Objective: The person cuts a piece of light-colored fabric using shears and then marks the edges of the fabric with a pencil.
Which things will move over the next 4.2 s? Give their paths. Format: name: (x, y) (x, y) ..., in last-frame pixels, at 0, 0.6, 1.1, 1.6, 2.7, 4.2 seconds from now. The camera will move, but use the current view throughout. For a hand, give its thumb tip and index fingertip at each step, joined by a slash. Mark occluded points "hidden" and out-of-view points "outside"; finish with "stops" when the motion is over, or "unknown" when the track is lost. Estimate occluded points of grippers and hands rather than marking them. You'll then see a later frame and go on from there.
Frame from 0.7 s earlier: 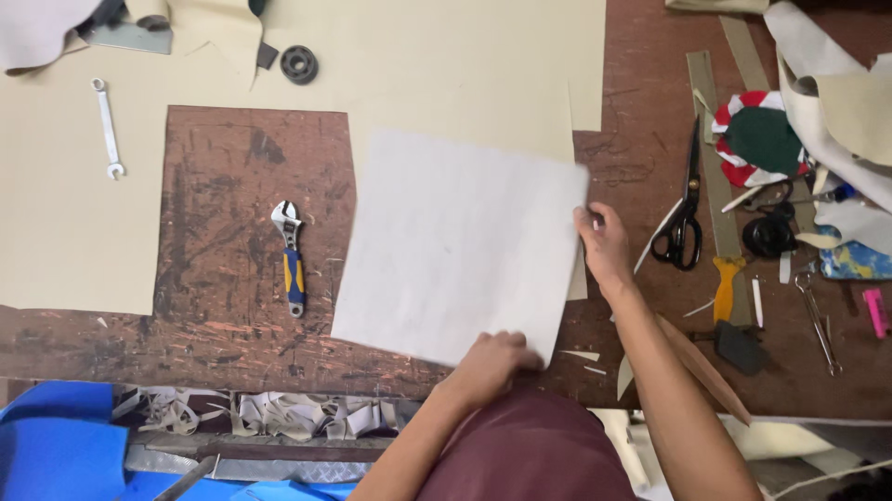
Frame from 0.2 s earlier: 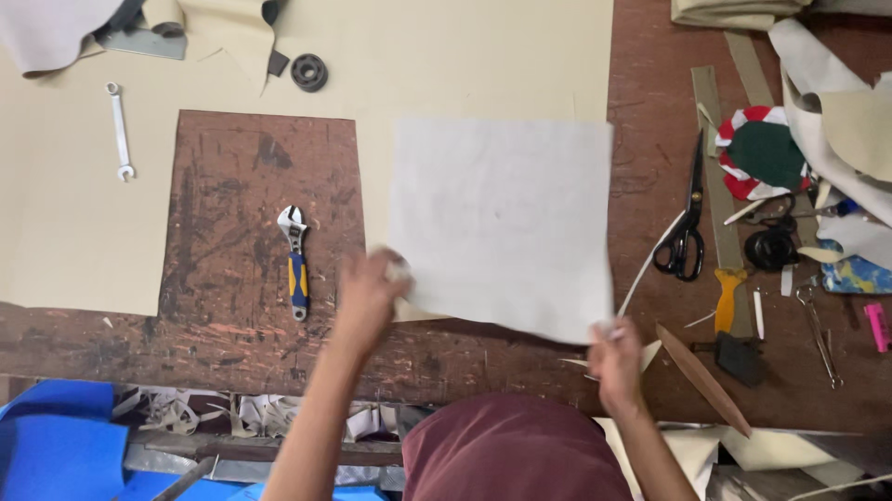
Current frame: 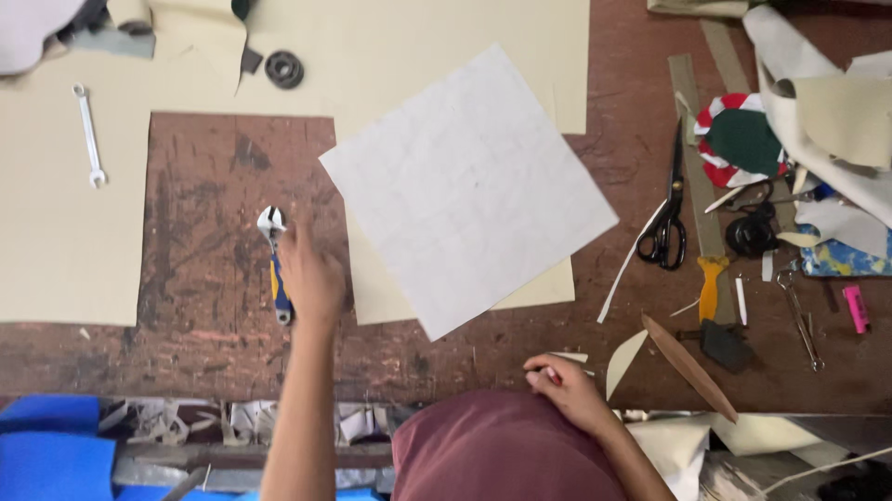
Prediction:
square white and cream fabric piece: (468, 192) (466, 180) (449, 197) (463, 203) (465, 218) (464, 231)
red and white marking pencil: (549, 373) (611, 221) (558, 285) (497, 291) (626, 323) (593, 318)
left hand: (319, 244)/(310, 208) (416, 315)/(408, 288) (473, 288)/(469, 268) (504, 241)/(500, 220) (418, 289)/(426, 282) (555, 319)/(563, 262)
right hand: (532, 373)/(527, 365) (583, 230)/(609, 217) (537, 288)/(551, 272) (508, 297)/(505, 283) (609, 314)/(611, 307) (592, 321)/(590, 307)

